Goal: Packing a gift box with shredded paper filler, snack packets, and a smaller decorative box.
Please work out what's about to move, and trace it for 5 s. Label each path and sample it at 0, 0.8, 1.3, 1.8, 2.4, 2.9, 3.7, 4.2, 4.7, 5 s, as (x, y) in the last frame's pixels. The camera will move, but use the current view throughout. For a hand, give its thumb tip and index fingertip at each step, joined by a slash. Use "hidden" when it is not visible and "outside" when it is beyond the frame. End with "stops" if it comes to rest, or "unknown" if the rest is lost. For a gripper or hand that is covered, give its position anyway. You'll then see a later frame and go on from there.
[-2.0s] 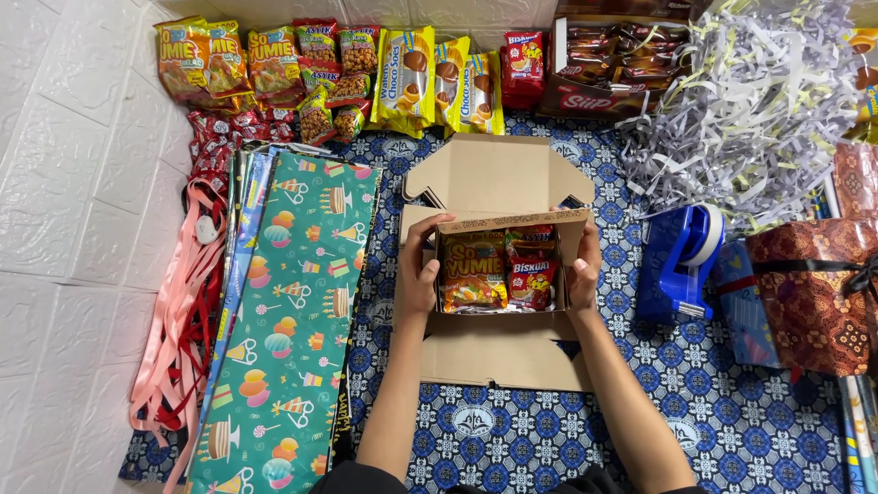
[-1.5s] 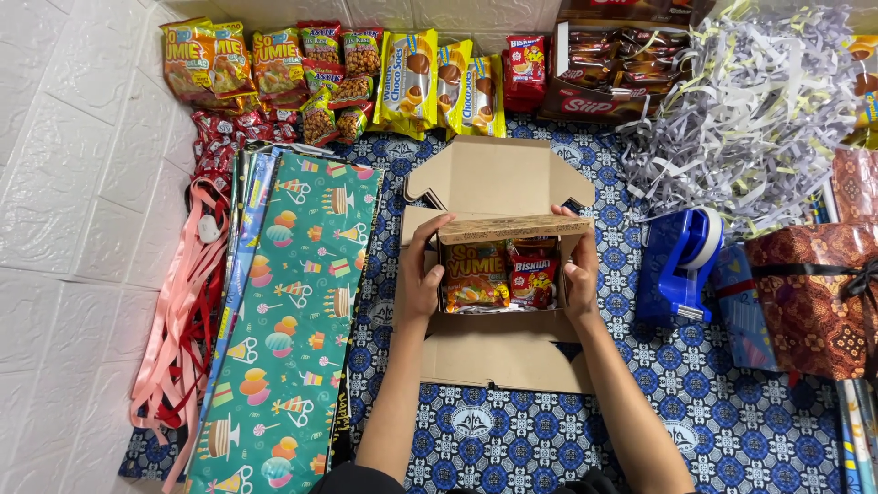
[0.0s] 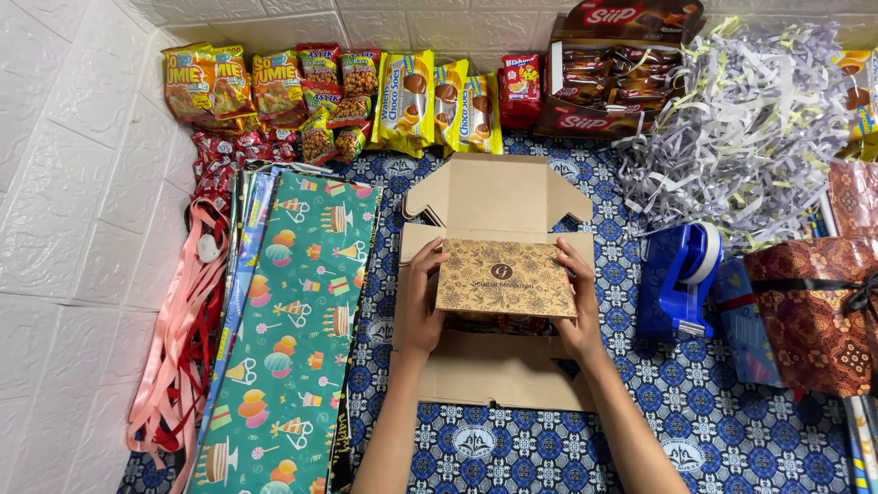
left hand: (449, 293)/(448, 256) (453, 312)/(448, 259) (446, 316)/(461, 286) (453, 327)/(462, 318) (460, 335)/(464, 323) (463, 340)/(462, 320) (464, 343)/(463, 327) (464, 346)/(462, 329) (464, 335)/(462, 330) (464, 335)/(470, 317)
right hand: (549, 309)/(558, 257) (568, 310)/(563, 272) (562, 322)/(555, 283) (553, 327)/(551, 305) (551, 337)/(546, 315) (545, 343)/(544, 315) (556, 345)/(542, 323) (553, 339)/(541, 323) (548, 336)/(536, 323) (546, 338)/(541, 311)

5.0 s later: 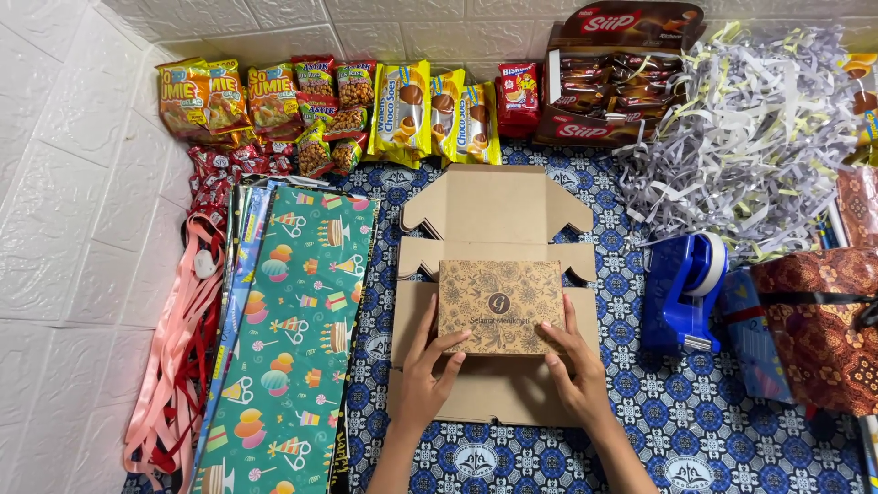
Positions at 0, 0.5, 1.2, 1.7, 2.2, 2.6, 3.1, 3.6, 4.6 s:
left hand: (462, 355)/(468, 335) (462, 353)/(468, 332) (456, 350)/(464, 324) (467, 314)/(470, 285) (509, 314)/(512, 273) (451, 280)/(435, 239) (459, 283)/(444, 242) (445, 283)/(436, 254) (444, 327)/(426, 283)
right hand: (547, 356)/(541, 328) (545, 354)/(541, 330) (556, 349)/(545, 322) (550, 321)/(552, 281) (511, 314)/(513, 274) (556, 292)/(565, 250) (548, 295)/(556, 252) (556, 289)/(558, 255) (564, 322)/(570, 282)

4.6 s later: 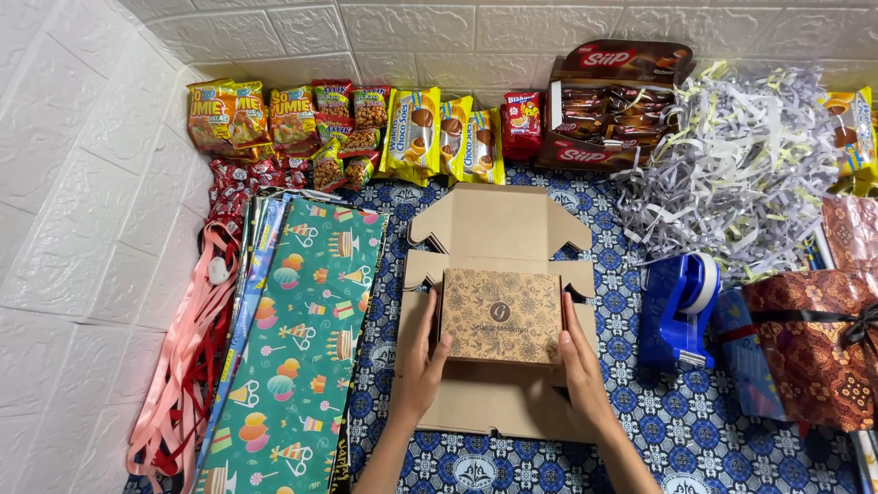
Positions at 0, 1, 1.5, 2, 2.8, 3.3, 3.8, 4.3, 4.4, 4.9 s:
small floral-print kraft gift box: (501, 317) (505, 198) stops
teal birthday wrapping paper with white back: (298, 353) (298, 353) (298, 353) (292, 370) (278, 377) (387, 481) (553, 355) (532, 342) (534, 344) (529, 355)
left hand: (449, 334)/(433, 293) (464, 209)/(445, 180) (452, 218)/(417, 191) (369, 330)/(313, 279) (237, 373)/(246, 345) (317, 471)/(366, 407) (289, 311)/(310, 293) (485, 380)/(489, 334) (482, 380)/(483, 332) (447, 323)/(447, 296)
right hand: (563, 332)/(569, 296) (556, 212)/(564, 184) (560, 222)/(568, 193) (582, 274)/(592, 236) (574, 304)/(563, 261) (602, 314)/(602, 229) (722, 303)/(747, 276) (503, 371)/(488, 331) (500, 369)/(493, 328) (579, 323)/(576, 282)

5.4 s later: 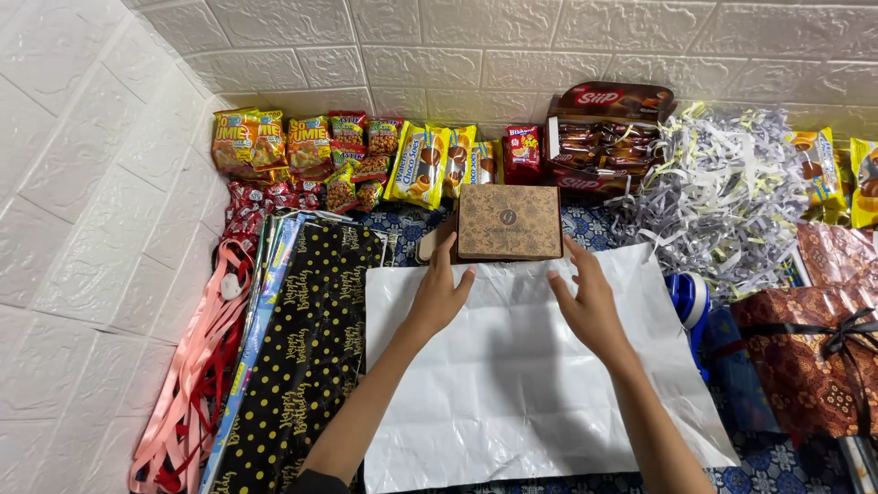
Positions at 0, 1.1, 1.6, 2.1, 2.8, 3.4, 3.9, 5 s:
small floral-print kraft gift box: (509, 222) (510, 217) (498, 320) (495, 322) (505, 323) (509, 293) stops
teal birthday wrapping paper with white back: (535, 373) (535, 373) (535, 373) (535, 373) (535, 372) (535, 377) (529, 376) (511, 315)
left hand: (469, 271)/(455, 233) (455, 248)/(443, 210) (470, 293)/(467, 279) (448, 288)/(460, 282) (444, 284)/(459, 286) (456, 301)/(465, 292) (431, 298)/(424, 293) (439, 320)/(439, 302)
right hand: (552, 273)/(567, 237) (542, 317)/(563, 271) (491, 435)/(488, 394) (472, 403)/(508, 350) (493, 406)/(526, 366) (502, 443)/(541, 383) (682, 382)/(690, 350) (563, 324)/(571, 294)

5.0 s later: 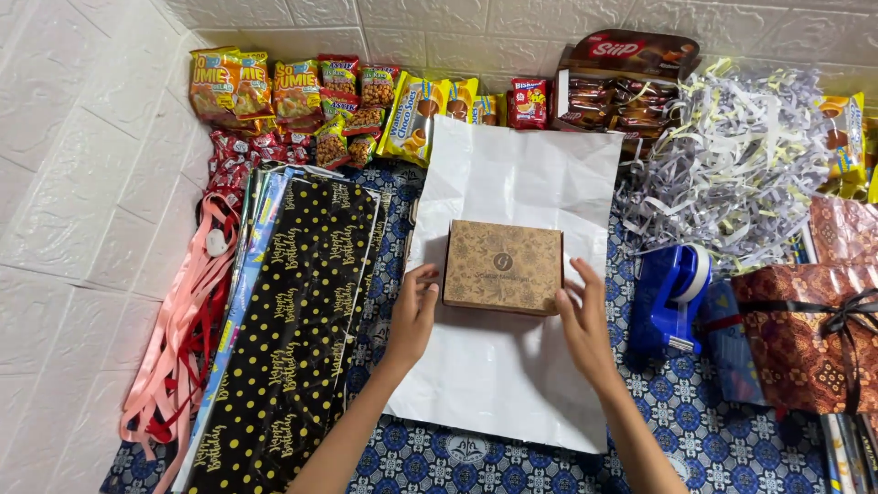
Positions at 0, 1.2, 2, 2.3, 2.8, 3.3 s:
teal birthday wrapping paper with white back: (508, 281) (508, 281) (507, 282) (505, 282) (511, 279) (507, 262)
left hand: (432, 285)/(433, 267) (401, 273)/(401, 255) (415, 248)/(411, 230) (416, 245)/(415, 235) (415, 243)/(413, 243) (411, 229)/(410, 227)
right hand: (561, 294)/(571, 263) (608, 297)/(605, 282) (600, 279)/(589, 253) (599, 279)/(587, 256) (603, 276)/(592, 254) (590, 259)/(586, 228)

